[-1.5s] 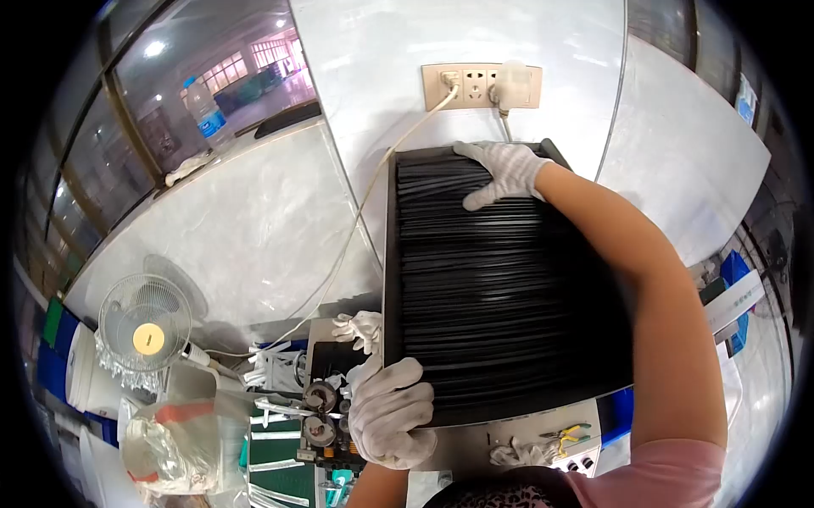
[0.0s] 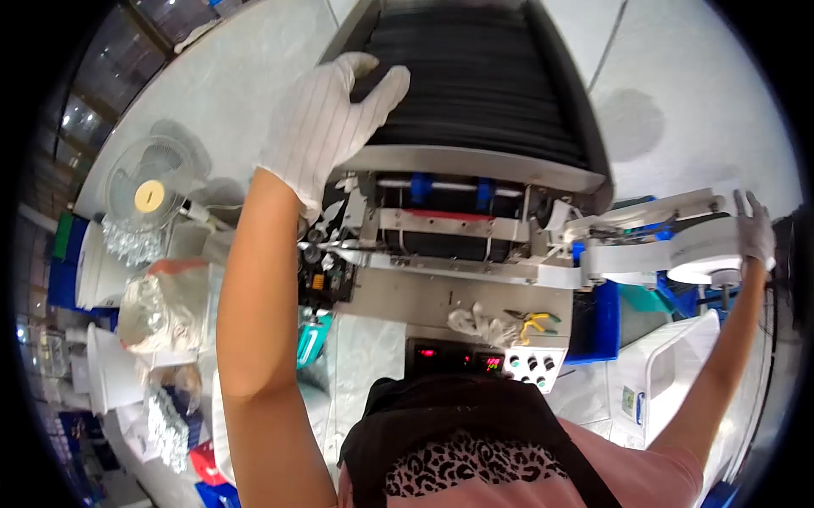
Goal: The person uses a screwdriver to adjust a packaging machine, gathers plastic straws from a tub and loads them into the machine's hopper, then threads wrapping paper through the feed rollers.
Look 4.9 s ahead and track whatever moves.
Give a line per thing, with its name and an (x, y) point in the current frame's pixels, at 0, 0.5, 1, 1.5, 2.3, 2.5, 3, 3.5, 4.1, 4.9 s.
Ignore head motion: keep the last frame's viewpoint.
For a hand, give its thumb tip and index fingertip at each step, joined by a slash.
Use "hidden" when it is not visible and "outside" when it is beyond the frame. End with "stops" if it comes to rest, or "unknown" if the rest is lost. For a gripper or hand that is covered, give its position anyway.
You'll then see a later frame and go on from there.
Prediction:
long paper-wrapped straw: hidden hidden hidden hidden hidden hidden (259, 239) (259, 239) (269, 241) (279, 252)
left hand: (405, 76)/(368, 65) (401, 92)/(369, 89) (381, 93)/(357, 86) (396, 93)/(377, 99) (256, 86)/(247, 69) (222, 167)/(218, 162) (257, 197)/(258, 200) (290, 190)/(292, 203) (253, 229)/(254, 227) (254, 248)/(254, 248)
right hand: (745, 198)/(750, 190) (716, 207)/(722, 213) (666, 234)/(667, 228) (514, 380)/(527, 379) (464, 368)/(472, 366) (366, 275)/(376, 267) (381, 257)/(380, 257) (362, 256)/(360, 258) (367, 250)/(363, 256) (366, 251)/(362, 257)

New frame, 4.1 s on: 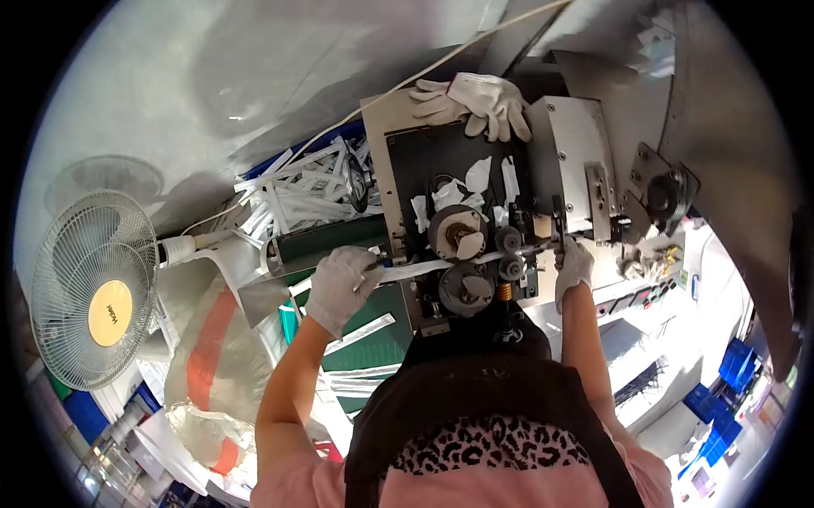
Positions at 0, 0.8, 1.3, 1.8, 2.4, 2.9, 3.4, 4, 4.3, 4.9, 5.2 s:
long paper-wrapped straw: (410, 271) (405, 266) (341, 262) (390, 343) (329, 436) (360, 376) (381, 380) (394, 398) (394, 401) (400, 390) (400, 399)
paper-wrapped straw: hidden hidden hidden hidden hidden (311, 358) (343, 391) (360, 398) (359, 401) hidden hidden
bunch of black straws: hidden hidden (585, 346) (492, 389) (298, 433) (323, 347) (391, 395) (381, 367) (407, 352) (417, 361) (523, 347)
left hand: (376, 268)/(371, 262) (368, 285)/(363, 282) (347, 336)/(364, 337) (359, 375)/(398, 382) (412, 365)/(416, 357) (342, 392)/(366, 383) (344, 385)/(380, 370) (373, 393)/(402, 390) (373, 401)/(404, 391) (390, 401)/(419, 418) (382, 415)/(410, 428)
right hand: (565, 233)/(559, 241) (568, 236)/(562, 244) (620, 297)/(592, 292) (353, 337)/(355, 337) (286, 446)/(295, 428) (312, 369)/(334, 356) (371, 407)/(374, 386) (354, 382)/(377, 365) (358, 361)/(381, 348) (388, 319)/(396, 306) (611, 236)/(532, 219)

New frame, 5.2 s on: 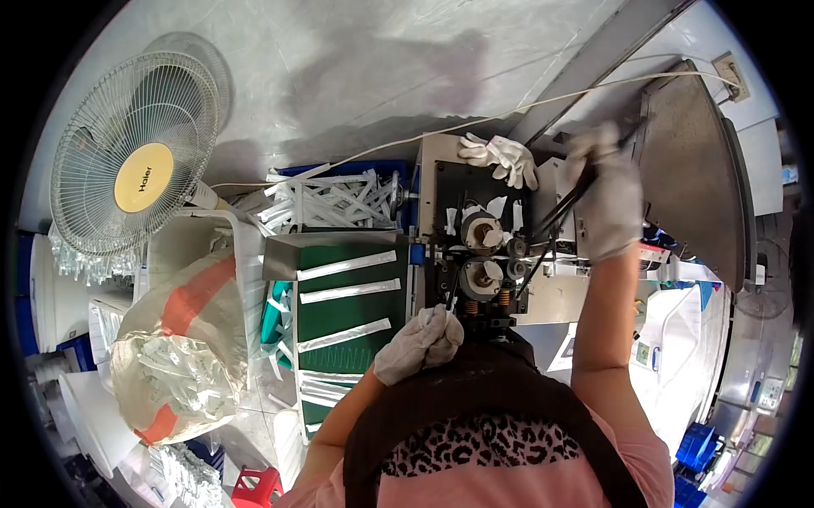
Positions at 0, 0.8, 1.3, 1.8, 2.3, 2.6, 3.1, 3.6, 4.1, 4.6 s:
long paper-wrapped straw: (443, 317) (424, 324) (286, 378) hidden hidden hidden hidden hidden hidden hidden
bunch of black straws: (563, 210) (490, 237) (537, 211) (537, 258) (535, 264) (566, 318) (639, 342) (667, 332) (668, 334) (684, 346)
left hand: (440, 307)/(453, 340) (422, 312)/(440, 343) (242, 377)/(253, 361) (146, 392)/(132, 420) (504, 334)/(509, 315) (533, 370)/(554, 358) (630, 377)/(619, 387) (659, 369)/(645, 375) (653, 357)/(646, 359) (666, 368)/(656, 370)
right hand: (593, 135)/(569, 133) (461, 260)/(456, 247) (579, 134)/(557, 123) (544, 226)/(543, 191) (534, 272)/(525, 261) (573, 314)/(559, 311) (643, 346)/(630, 339) (669, 344)/(658, 338) (675, 335)/(668, 329) (694, 337)/(686, 336)

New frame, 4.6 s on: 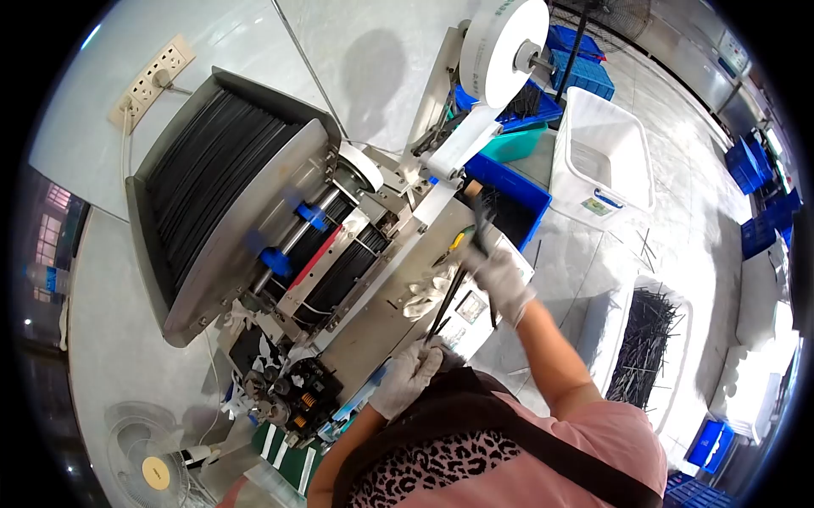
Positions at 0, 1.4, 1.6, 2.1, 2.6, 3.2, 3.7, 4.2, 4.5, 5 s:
white wrapping paper roll: (505, 48) (505, 48) (505, 48) (505, 48) (474, 49) (491, 64) (483, 73) (495, 53) stops
bunch of black straws: (460, 277) (135, 142) (189, 226) hidden hidden hidden hidden hidden hidden hidden
left hand: (438, 349)/(445, 353) (375, 391)/(386, 387) (361, 420)/(369, 418) (320, 437)/(325, 437) (361, 418)/(360, 417) (394, 403)/(393, 404) (399, 395)/(397, 396) (407, 392)/(407, 391) (410, 389)/(409, 390) (413, 373)/(413, 375)
right hand: (461, 250)/(457, 258) (152, 172)/(151, 161) (204, 222)/(211, 202) (194, 283)/(175, 241) (465, 61)/(483, 33) (476, 20)/outside (452, 37)/(468, 19) (488, 290)/(479, 279) stops

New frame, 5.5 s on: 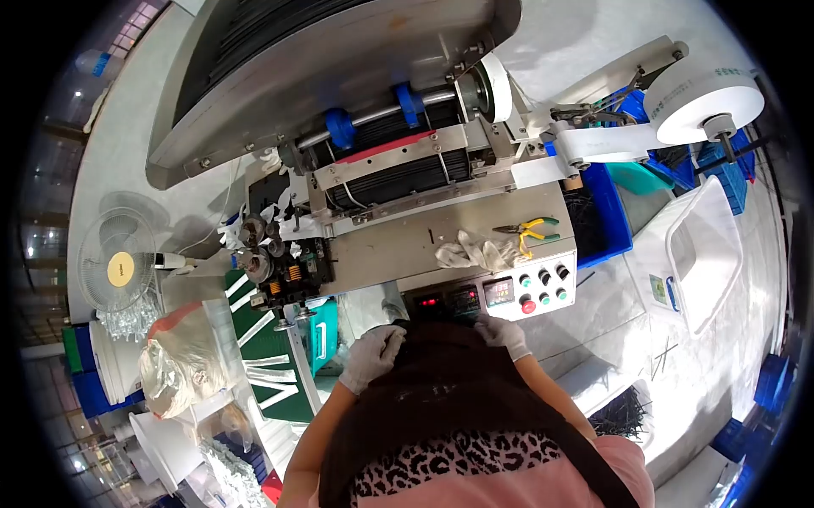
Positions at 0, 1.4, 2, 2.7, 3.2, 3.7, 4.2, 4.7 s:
white wrapping paper strip: (303, 229) (301, 229) (293, 230) (275, 238) stops
left hand: (401, 336)/(400, 332) (285, 222)/(277, 217) (277, 229)/(275, 225) (216, 214)/(219, 218) (250, 231)/(252, 228) (296, 246)/(298, 245) (288, 229)/(292, 232) (225, 204)/(230, 204)
right hand: (477, 326)/(480, 321) (332, 275)/(335, 282) (293, 230)/(286, 241) (249, 270)/(257, 286) (239, 206)/(246, 201) (260, 208)/(265, 209) (248, 208)/(251, 209) (192, 224)/(200, 223)

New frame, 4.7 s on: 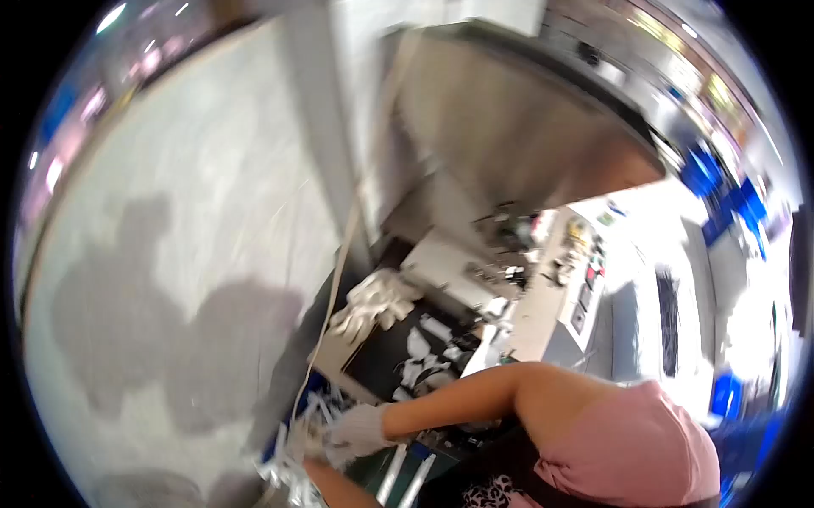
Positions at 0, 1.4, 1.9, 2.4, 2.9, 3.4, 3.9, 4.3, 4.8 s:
white wrapping paper strip: (476, 365) (476, 365) (476, 365) (476, 365) (476, 365) (476, 365) (475, 368) (464, 376) (467, 366)
pair of black straws: hidden hidden (539, 220) (546, 239) (676, 91) hidden hidden hidden hidden
left hand: (296, 422)/(302, 419) (461, 426)/(455, 436) (477, 443)/(470, 450) (491, 455)/(484, 461) (488, 425)/(486, 431) (487, 430)/(478, 430) (473, 379)/(471, 401) (458, 397)/(452, 415) (458, 396)/(451, 419)
right hand: (340, 449)/(348, 441) (552, 197)/(549, 206) (556, 196)/(554, 198) (538, 194)/(538, 201) (701, 94)/(689, 78) (645, 125)/(612, 97) (678, 145)/(662, 127) (614, 262)/(605, 258) (589, 286)/(591, 269)

